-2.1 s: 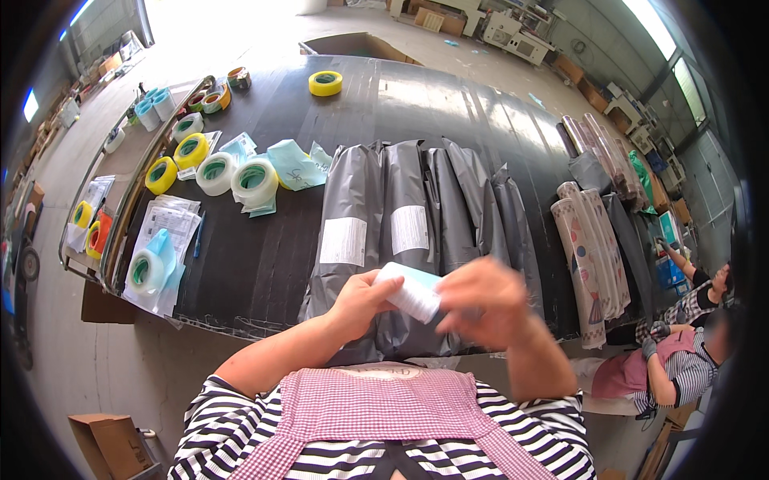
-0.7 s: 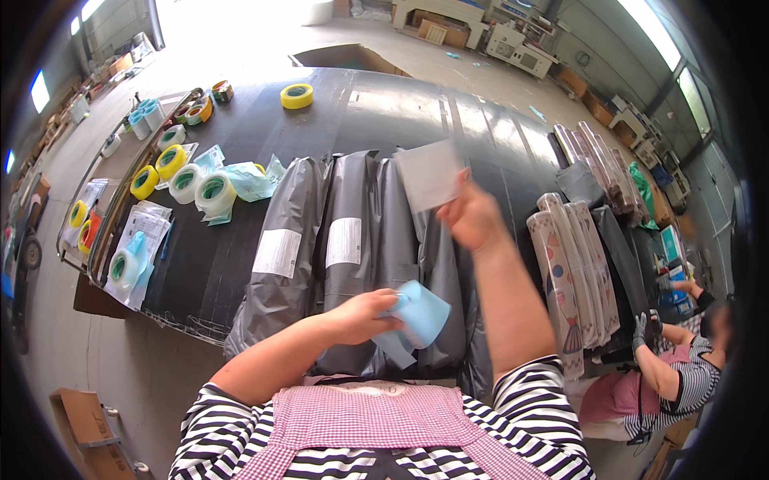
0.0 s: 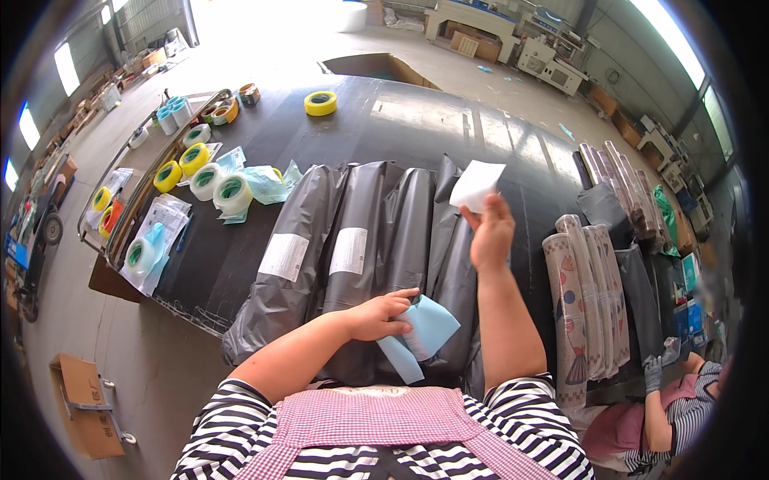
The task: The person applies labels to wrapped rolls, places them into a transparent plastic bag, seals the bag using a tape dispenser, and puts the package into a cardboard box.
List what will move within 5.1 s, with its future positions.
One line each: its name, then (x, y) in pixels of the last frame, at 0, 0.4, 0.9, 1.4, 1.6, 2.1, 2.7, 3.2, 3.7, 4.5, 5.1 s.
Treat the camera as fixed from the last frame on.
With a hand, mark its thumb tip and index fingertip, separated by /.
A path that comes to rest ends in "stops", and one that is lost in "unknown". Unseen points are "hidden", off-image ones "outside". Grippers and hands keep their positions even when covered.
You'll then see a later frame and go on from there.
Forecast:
roll of shipping labels on blue backing: (416, 332) (417, 332) (418, 333) (417, 334) (403, 313) (439, 298) (445, 298) (431, 311) (445, 356) (444, 355) (462, 322)
white shipping label: (476, 186) (409, 236) stops
white shipping label: hidden hidden hidden hidden hidden hidden hidden (473, 263) (471, 246) (449, 251) (464, 253)
light blue backing paper strip: (400, 360) (402, 359) (406, 360) (407, 360) (390, 346) (411, 348) (420, 348) (413, 352) (448, 322) (448, 322) (474, 290)
left hand: (408, 330)/(404, 324) (407, 330)/(405, 328) (409, 332)/(408, 327) (411, 330)/(417, 315) (395, 303)/(398, 303) (423, 310)/(429, 303) (435, 313)/(440, 301) (423, 322)/(426, 310) (438, 367)/(450, 354) (431, 367)/(451, 354) (450, 291)/(456, 301)
right hand: (482, 202)/(476, 191) (415, 257)/(410, 240) (402, 248)/(405, 228) (409, 265)/(403, 247) (448, 279)/(448, 265) (441, 321)/(454, 288) (447, 319)/(454, 290) (491, 247)/(485, 255) (474, 262)/(480, 244) (445, 256)/(447, 234) (461, 348)/(465, 337)

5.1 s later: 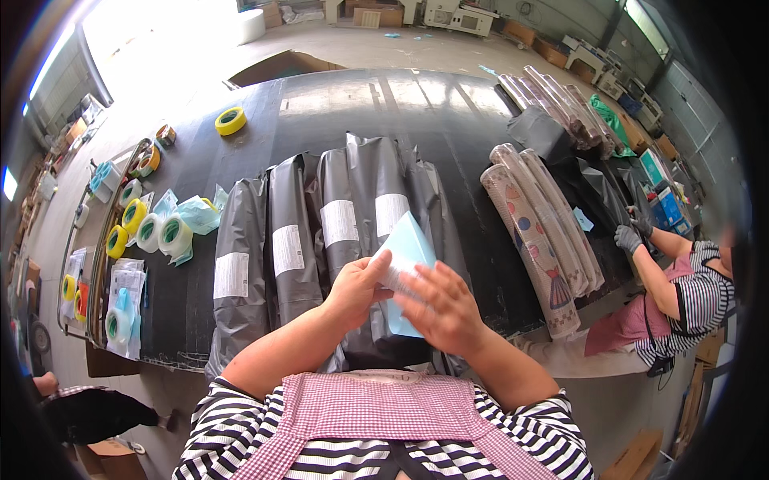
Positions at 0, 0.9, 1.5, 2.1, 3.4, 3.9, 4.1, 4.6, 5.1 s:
roll of shipping labels on blue backing: (406, 281) (429, 279) (457, 294) (456, 330) (462, 340) (467, 318) (468, 264) (403, 324) (264, 403)
white shipping label: hidden hidden (489, 211) (480, 203) (434, 239) (440, 222) stops
light blue backing paper strip: (407, 246) (419, 331) (420, 263) (401, 279) (419, 291) (419, 276) (423, 231) (429, 287) (317, 389)
left hand: (385, 255)/(397, 262) (428, 284)/(426, 277) (449, 296)/(442, 292) (444, 336)/(438, 333) (456, 348)/(442, 341) (465, 306)/(456, 294) (454, 246)/(457, 247) (397, 300)/(395, 300) (262, 385)/(254, 389)
right hand: (413, 306)/(411, 295) (443, 293)/(443, 269) (505, 188)/(500, 198) (489, 223)/(483, 210) (424, 250)/(418, 229) (442, 292)/(437, 277) (470, 247)/(458, 240) (507, 237)/(498, 217) (265, 369)/(282, 369)

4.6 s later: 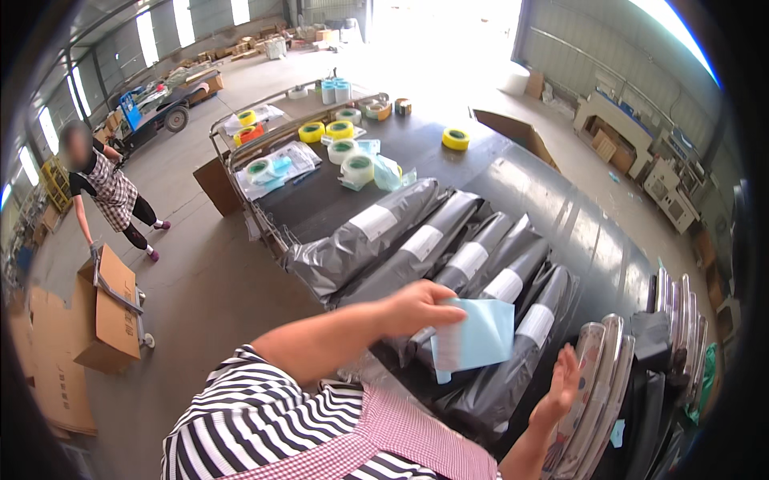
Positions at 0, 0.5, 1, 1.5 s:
roll of shipping labels on blue backing: (448, 338) (317, 283) (295, 189) (362, 152)
light blue backing paper strip: (487, 332) (358, 311) (321, 274) (338, 303)
left hand: (462, 317)/(459, 321) (332, 272)/(323, 271) (296, 187)/(293, 185) (361, 156)/(358, 154)
right hand: (562, 367)/(569, 350) (345, 269)/(353, 280) (329, 233)/(328, 245) (348, 281)/(346, 288)

